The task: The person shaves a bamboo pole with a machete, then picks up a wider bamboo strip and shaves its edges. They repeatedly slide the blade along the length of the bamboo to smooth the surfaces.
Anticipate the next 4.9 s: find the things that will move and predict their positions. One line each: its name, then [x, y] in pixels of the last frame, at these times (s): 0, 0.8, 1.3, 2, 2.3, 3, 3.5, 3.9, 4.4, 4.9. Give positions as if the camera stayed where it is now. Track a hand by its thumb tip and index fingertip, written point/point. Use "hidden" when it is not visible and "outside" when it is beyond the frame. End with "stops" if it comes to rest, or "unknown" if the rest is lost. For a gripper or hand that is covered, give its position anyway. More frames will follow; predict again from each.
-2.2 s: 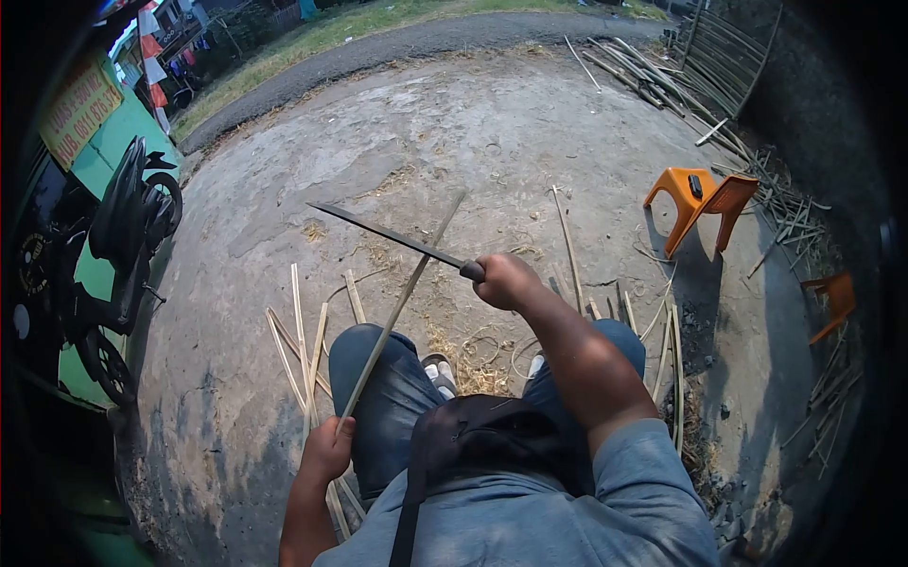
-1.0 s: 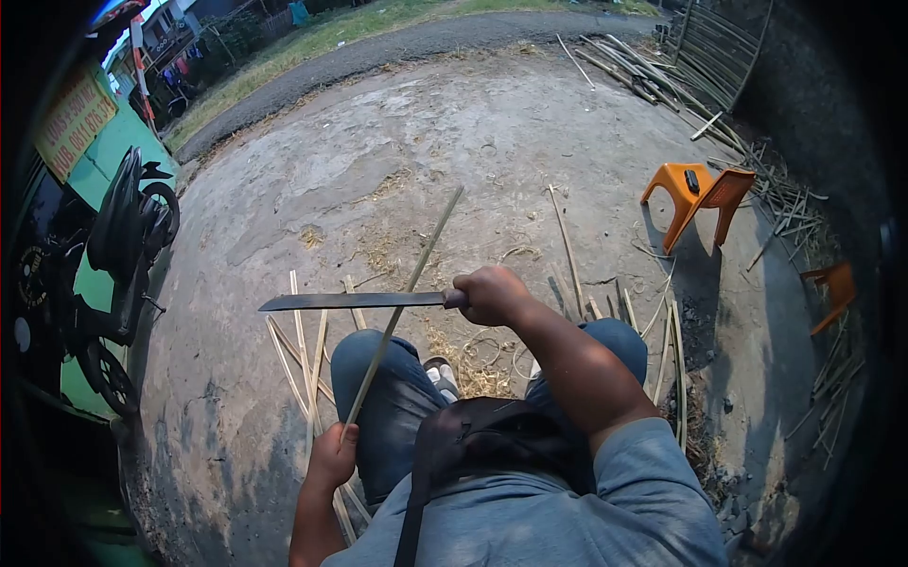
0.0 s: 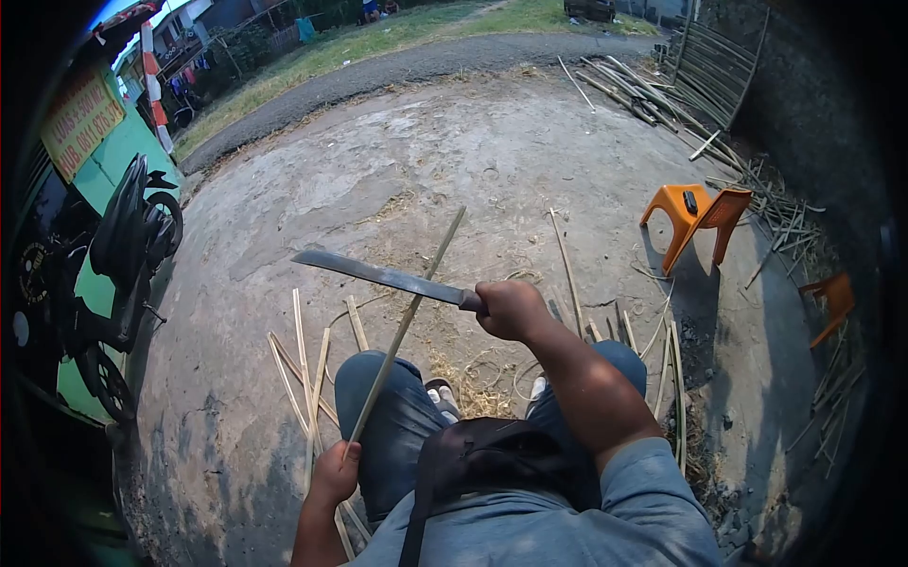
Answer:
machete: [394, 279] [405, 279] [414, 259] [418, 250] [371, 339] [371, 336] [387, 312] [378, 316] [376, 317] [368, 344]
right hand: [483, 310]/[485, 305] [478, 313]/[490, 308] [487, 302]/[487, 298] [487, 305]/[484, 300] [463, 345]/[462, 337] [464, 343]/[465, 338] [472, 333]/[473, 330] [467, 327]/[467, 324] [466, 327]/[467, 325] [454, 342]/[461, 340]

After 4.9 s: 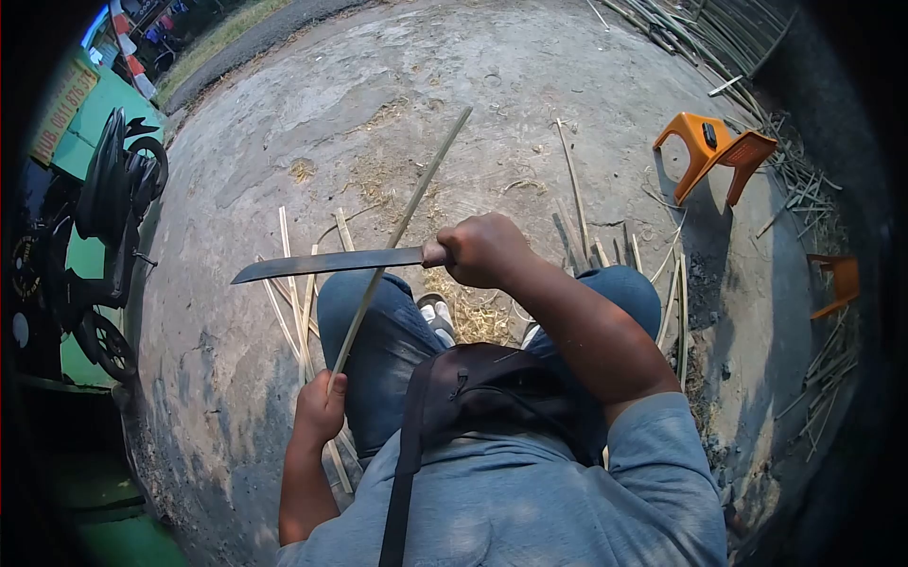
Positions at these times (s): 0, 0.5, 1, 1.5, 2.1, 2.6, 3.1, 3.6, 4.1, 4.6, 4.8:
machete: [346, 261] [353, 232] [378, 188] [395, 163] [403, 144] [357, 228] [376, 221] [401, 158] [449, 109] [365, 224] [430, 121]
right hand: [446, 256]/[454, 253] [454, 243]/[461, 239] [476, 221]/[475, 218] [484, 202]/[483, 199] [491, 190]/[492, 191] [470, 218]/[472, 213] [491, 229]/[485, 224] [499, 199]/[495, 196] [523, 172]/[523, 171] [479, 219]/[480, 216] [510, 174]/[511, 177]

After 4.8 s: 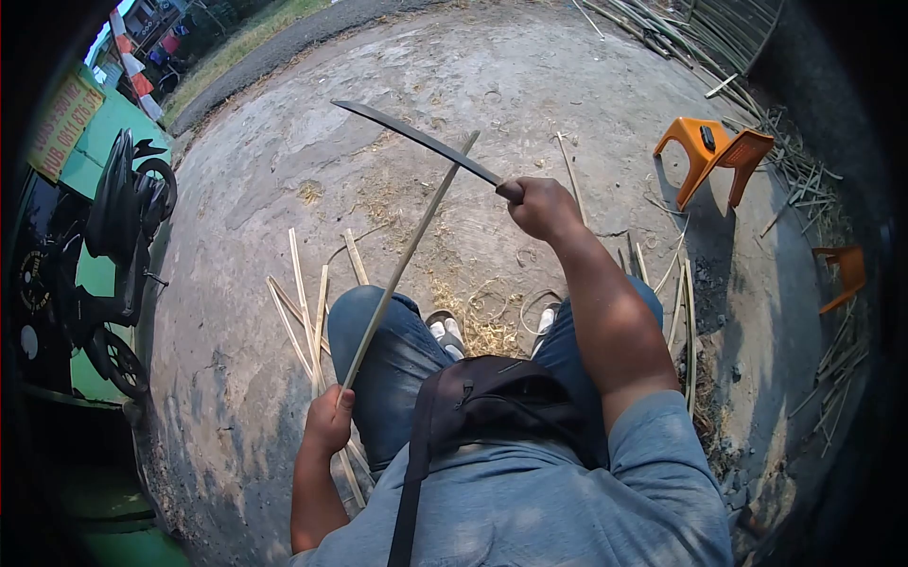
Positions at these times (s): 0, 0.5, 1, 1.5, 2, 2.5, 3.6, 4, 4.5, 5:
machete: [431, 143] [373, 246] [365, 239] [396, 181] [385, 200] [358, 254] [370, 224] [376, 204] [357, 252] [369, 225]
right hand: [510, 192]/[511, 194] [477, 238]/[479, 234] [468, 254]/[469, 249] [485, 231]/[483, 228] [478, 229]/[480, 228] [458, 251]/[463, 248] [470, 250]/[470, 246] [477, 238]/[474, 235] [466, 256]/[464, 252] [469, 247]/[471, 245]

